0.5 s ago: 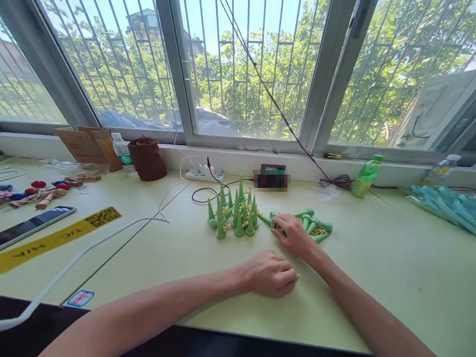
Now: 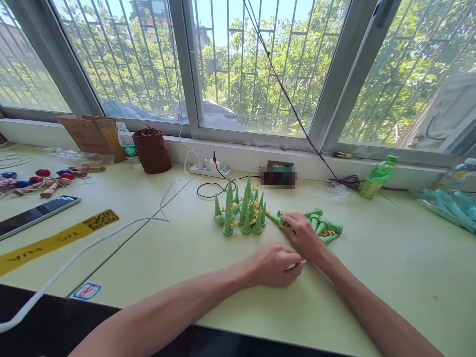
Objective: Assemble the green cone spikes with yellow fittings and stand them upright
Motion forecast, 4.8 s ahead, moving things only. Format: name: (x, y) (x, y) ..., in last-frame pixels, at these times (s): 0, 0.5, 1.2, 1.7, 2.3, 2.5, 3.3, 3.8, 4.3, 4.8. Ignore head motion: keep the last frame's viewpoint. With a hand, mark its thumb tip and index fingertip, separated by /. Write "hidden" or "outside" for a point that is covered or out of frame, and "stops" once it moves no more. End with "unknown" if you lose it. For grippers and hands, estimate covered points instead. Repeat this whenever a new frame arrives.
green cone spike: (274, 219) (274, 219) (278, 219) (282, 211) (280, 212) (276, 207) (288, 224) (275, 207) (277, 210) (280, 211)
left hand: (302, 265)/(287, 272) (302, 269)/(287, 277) (300, 265)/(287, 274) (292, 238)/(285, 250) (279, 218)/(285, 212) (280, 219)/(283, 213) (291, 238)/(294, 234) (277, 219)/(281, 214) (279, 222)/(283, 214) (282, 226)/(286, 217)
right hand: (284, 225)/(279, 222) (283, 225)/(278, 221) (284, 226)/(278, 220) (288, 219)/(286, 213) (283, 227)/(285, 218) (286, 223)/(284, 218) (303, 210)/(300, 213) (280, 227)/(278, 224) (287, 233)/(284, 229) (283, 235)/(282, 235)

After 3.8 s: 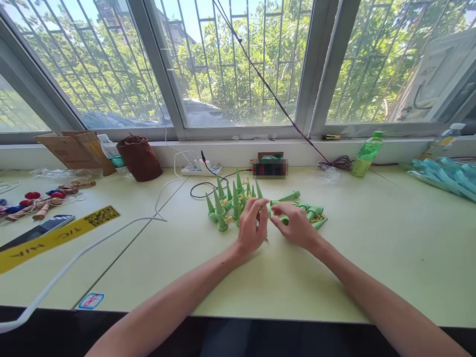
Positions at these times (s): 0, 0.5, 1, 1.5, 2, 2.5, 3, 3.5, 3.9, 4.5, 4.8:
green cone spike: (263, 198) (265, 201) (268, 202) (269, 203) (270, 203) (264, 202) (266, 204) (265, 202) (269, 204) stops
left hand: (266, 209)/(271, 205) (270, 212)/(273, 204) (273, 216)/(276, 207) (274, 216)/(277, 206) (275, 213)/(271, 201) (267, 203)/(264, 208) (270, 206)/(265, 211) (271, 209)/(264, 210) (272, 211)/(266, 213) stops
right hand: (272, 217)/(270, 214) (281, 221)/(278, 218) (277, 224)/(276, 224) (279, 220)/(277, 226) (279, 208)/(275, 211) (276, 210)/(274, 210) (275, 212)/(273, 211) (274, 214)/(272, 216) (275, 214)/(272, 216) (276, 213)/(277, 220) (277, 211)/(286, 224)

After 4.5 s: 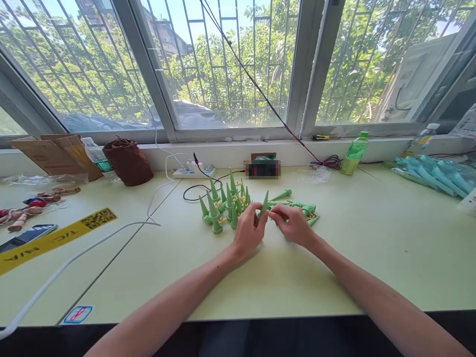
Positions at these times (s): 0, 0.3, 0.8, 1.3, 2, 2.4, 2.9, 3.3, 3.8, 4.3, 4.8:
right hand: (271, 213)/(272, 220) (271, 212)/(281, 224) (270, 211)/(271, 216) (271, 210)/(272, 214) (273, 208)/(278, 219) (274, 208)/(277, 218) (272, 209)/(270, 207) (272, 212)/(269, 209) (273, 211)/(270, 213) stops

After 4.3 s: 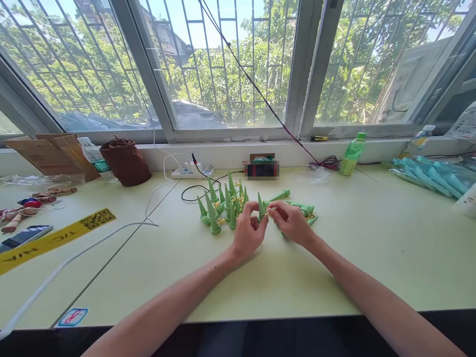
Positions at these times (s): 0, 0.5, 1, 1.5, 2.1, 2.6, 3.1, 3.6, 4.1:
right hand: (270, 210)/(268, 213) (270, 211)/(269, 216) (270, 211)/(272, 219) (271, 210)/(278, 222) (270, 210)/(278, 223) (270, 210)/(280, 225) (272, 208)/(279, 225) (273, 208)/(282, 225) (277, 202)/(280, 219)

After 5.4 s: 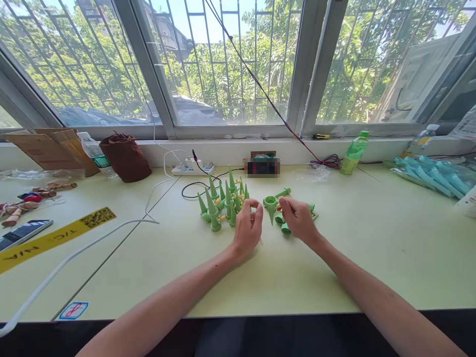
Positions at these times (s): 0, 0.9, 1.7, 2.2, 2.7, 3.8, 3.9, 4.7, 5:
left hand: (262, 207)/(263, 210) (271, 215)/(275, 221) (267, 209)/(266, 213) (269, 212)/(274, 227) (279, 224)/(278, 222) (276, 219)/(274, 221) (277, 222)/(276, 218) (272, 219)/(277, 210) (271, 214)/(270, 208)

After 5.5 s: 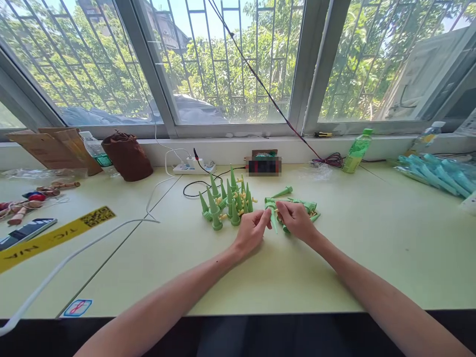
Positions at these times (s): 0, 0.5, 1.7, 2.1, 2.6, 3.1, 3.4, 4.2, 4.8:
left hand: (270, 211)/(271, 228) (277, 219)/(271, 222) (264, 205)/(274, 226) (277, 218)/(277, 211) (272, 211)/(269, 203) (269, 208)/(273, 224) (269, 207)/(272, 225) (276, 216)/(273, 207) (263, 203)/(272, 227)

